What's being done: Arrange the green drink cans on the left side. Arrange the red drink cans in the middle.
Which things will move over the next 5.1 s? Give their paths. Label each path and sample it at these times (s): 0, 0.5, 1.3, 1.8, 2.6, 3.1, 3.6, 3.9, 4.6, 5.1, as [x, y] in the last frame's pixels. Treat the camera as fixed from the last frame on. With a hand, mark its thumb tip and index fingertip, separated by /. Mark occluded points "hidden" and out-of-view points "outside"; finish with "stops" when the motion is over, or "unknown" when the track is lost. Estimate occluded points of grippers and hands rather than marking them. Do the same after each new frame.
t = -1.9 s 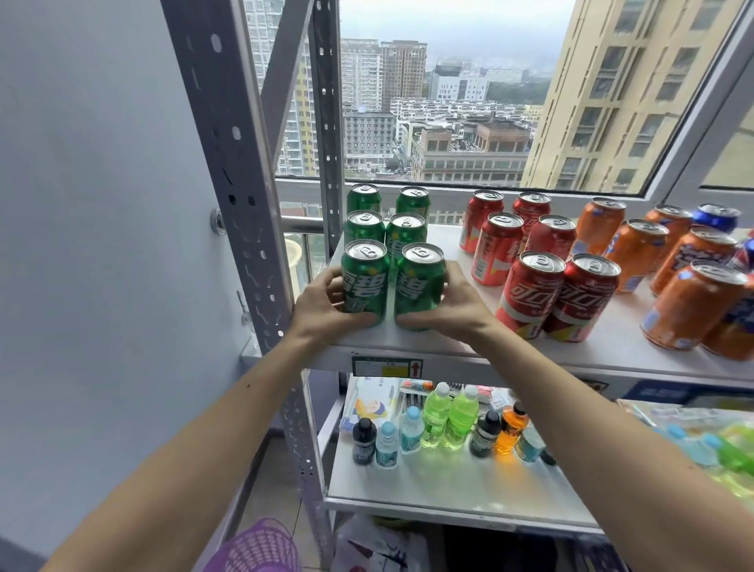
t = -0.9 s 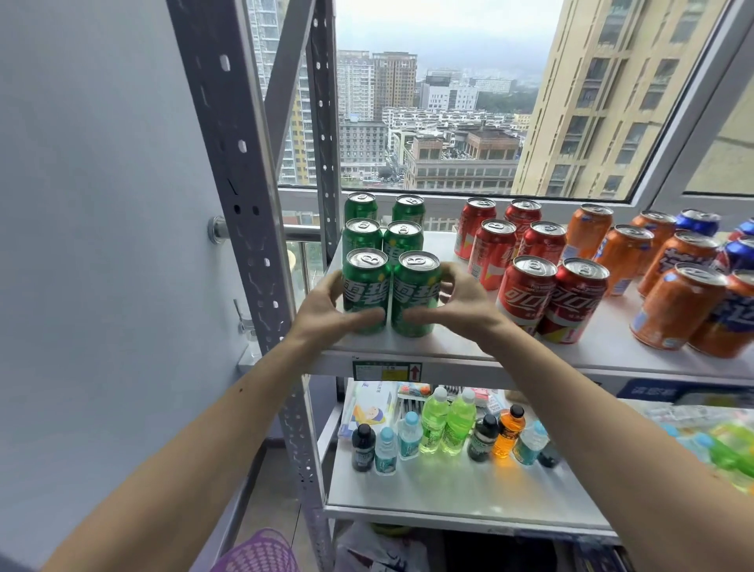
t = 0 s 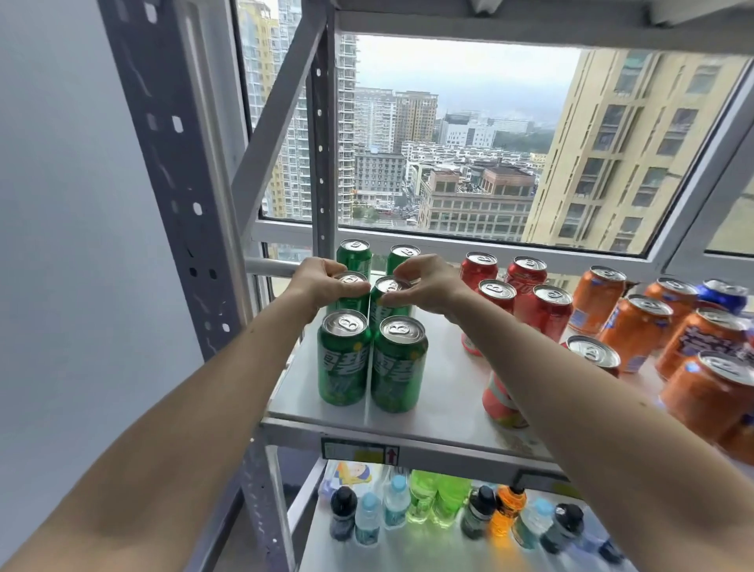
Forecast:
green Sprite can: [353, 258] [353, 258] [353, 258] [353, 258] [365, 261] [388, 265] stops
red Coca-Cola can: [490, 309] [490, 309] [490, 309] [490, 309] [490, 309] [490, 309] [490, 309] [490, 309] [502, 314] [506, 313]
left hand: [373, 286]/[346, 272] [365, 285]/[347, 267] [352, 282]/[360, 282] [367, 223]/[346, 227] [376, 264]/[376, 248] [378, 226]/[360, 214] [523, 227]/[517, 214] [531, 302]/[511, 264] [519, 317]/[504, 290] [519, 317]/[517, 287]
right hand: [382, 302]/[402, 285] [393, 309]/[393, 288] [401, 310]/[391, 280] [404, 249]/[417, 236] [395, 272]/[395, 256] [417, 244]/[424, 228] [594, 273]/[598, 259] [566, 316]/[578, 281] [542, 319]/[547, 289] [555, 328]/[543, 294]

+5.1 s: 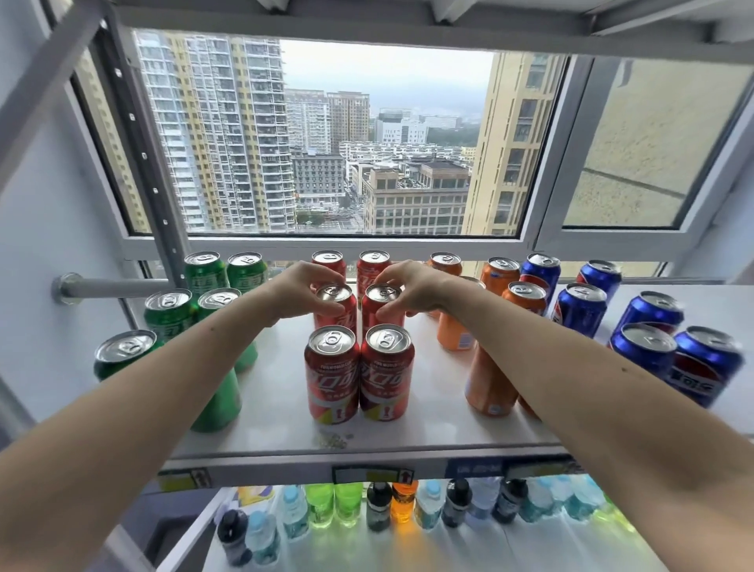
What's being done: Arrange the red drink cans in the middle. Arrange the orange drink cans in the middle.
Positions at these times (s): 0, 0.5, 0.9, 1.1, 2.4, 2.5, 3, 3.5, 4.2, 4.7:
orange Fanta can: [491, 382] [491, 382] [491, 382] [502, 371] [503, 380] stops
orange Fanta can: [456, 328] [456, 328] [456, 328] [456, 328] [456, 328] [456, 328] [456, 328] [469, 308] stops
orange Fanta can: [524, 300] [524, 300] [524, 300] [524, 300] [524, 300] [524, 300] [524, 300] [522, 313] stops
left hand: [343, 312]/[346, 282] [373, 270]/[367, 243] [516, 354]/[505, 297] [529, 375]/[512, 321] [522, 399]/[518, 357] [522, 398]/[519, 355] [478, 296]/[439, 278] [480, 306]/[459, 281] [486, 319]/[462, 291] [478, 321]/[467, 300]
right hand: [377, 318]/[375, 286] [427, 260]/[434, 244] [559, 357]/[538, 319] [567, 379]/[540, 329] [565, 388]/[536, 333] [564, 387]/[536, 332] [546, 294]/[545, 273] [523, 309]/[508, 288] [526, 317]/[517, 292] [523, 315]/[513, 293]

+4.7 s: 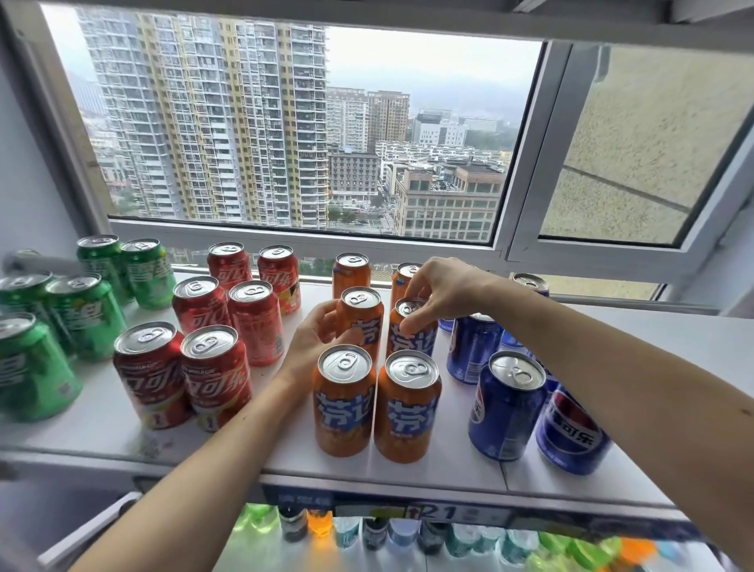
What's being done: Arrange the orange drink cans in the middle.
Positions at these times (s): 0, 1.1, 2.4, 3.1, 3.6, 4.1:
orange Fanta can: [351, 272] [351, 272] [371, 280] [375, 284] [373, 280] [369, 279]
left hand: [360, 331]/[353, 307] [361, 274]/[334, 258] [365, 260]/[369, 263] [370, 259]/[380, 266] [371, 254]/[381, 266] [368, 255]/[378, 259]
right hand: [396, 329]/[405, 303] [396, 276]/[413, 254] [411, 295]/[402, 269] [402, 287]/[409, 274] [399, 285]/[407, 264] [400, 284]/[403, 260]

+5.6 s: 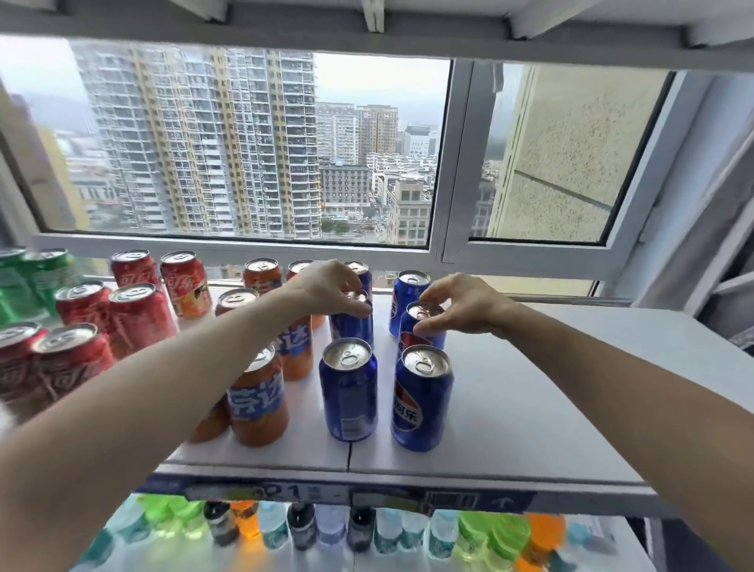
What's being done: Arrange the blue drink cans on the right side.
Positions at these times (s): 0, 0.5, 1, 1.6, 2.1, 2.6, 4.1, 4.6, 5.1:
blue Pepsi can: [349, 389] [349, 389] [349, 389] [351, 394] [349, 391] [367, 396] [359, 393] [364, 396] [364, 396]
left hand: [373, 310]/[363, 293] [353, 322]/[365, 291] [353, 325]/[366, 291] [370, 387]/[369, 349] [367, 387]/[368, 333] [385, 393]/[390, 341] [368, 403]/[385, 336] [364, 261]/[359, 233] [374, 283]/[366, 264]
right hand: [413, 331]/[424, 309] [423, 341]/[421, 299] [428, 339]/[412, 299] [408, 369]/[411, 344] [397, 387]/[418, 336] [408, 395]/[423, 340] [408, 405]/[424, 342] [410, 275]/[433, 258] [396, 293]/[409, 281]

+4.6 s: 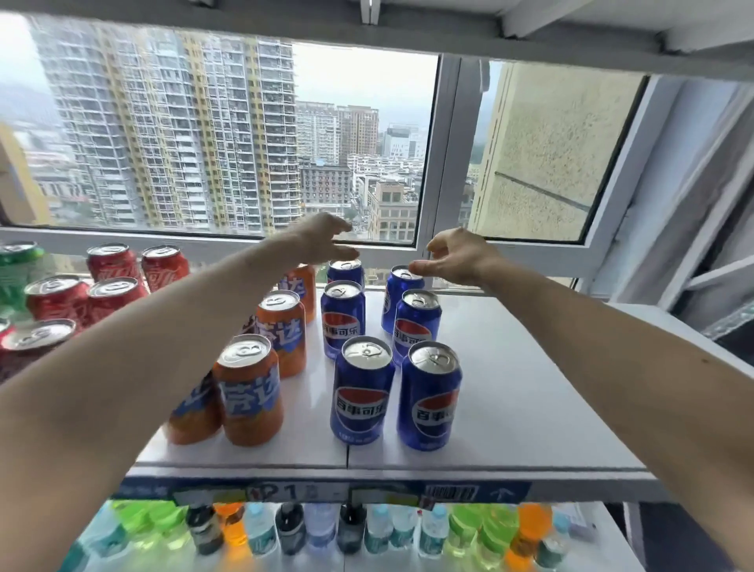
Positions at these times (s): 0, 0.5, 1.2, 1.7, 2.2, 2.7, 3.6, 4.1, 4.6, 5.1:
orange Fanta can: [194, 413] [194, 413] [194, 413] [194, 413] [194, 413] [194, 413] [194, 413] [194, 413] [194, 413] [197, 383]
blue Pepsi can: [343, 317] [343, 317] [340, 312] [351, 317] [362, 316] [363, 315] [362, 325] stops
blue Pepsi can: [345, 272] [351, 277] [366, 281] stops
left hand: [358, 254]/[351, 226] [366, 277]/[357, 259] [362, 291]/[353, 271] [358, 321]/[369, 288] [377, 332]/[367, 289] [374, 337]/[365, 302] [386, 425]/[360, 376] [377, 448]/[347, 388] [182, 443]/[150, 412] [202, 434]/[189, 386]
right hand: [405, 268]/[426, 252] [389, 288]/[401, 275] [397, 296]/[416, 278] [412, 328]/[417, 294] [405, 335]/[425, 301] [404, 340]/[420, 308] [406, 442]/[429, 398] [402, 431]/[453, 376] [291, 423]/[343, 401] [223, 421]/[282, 380]

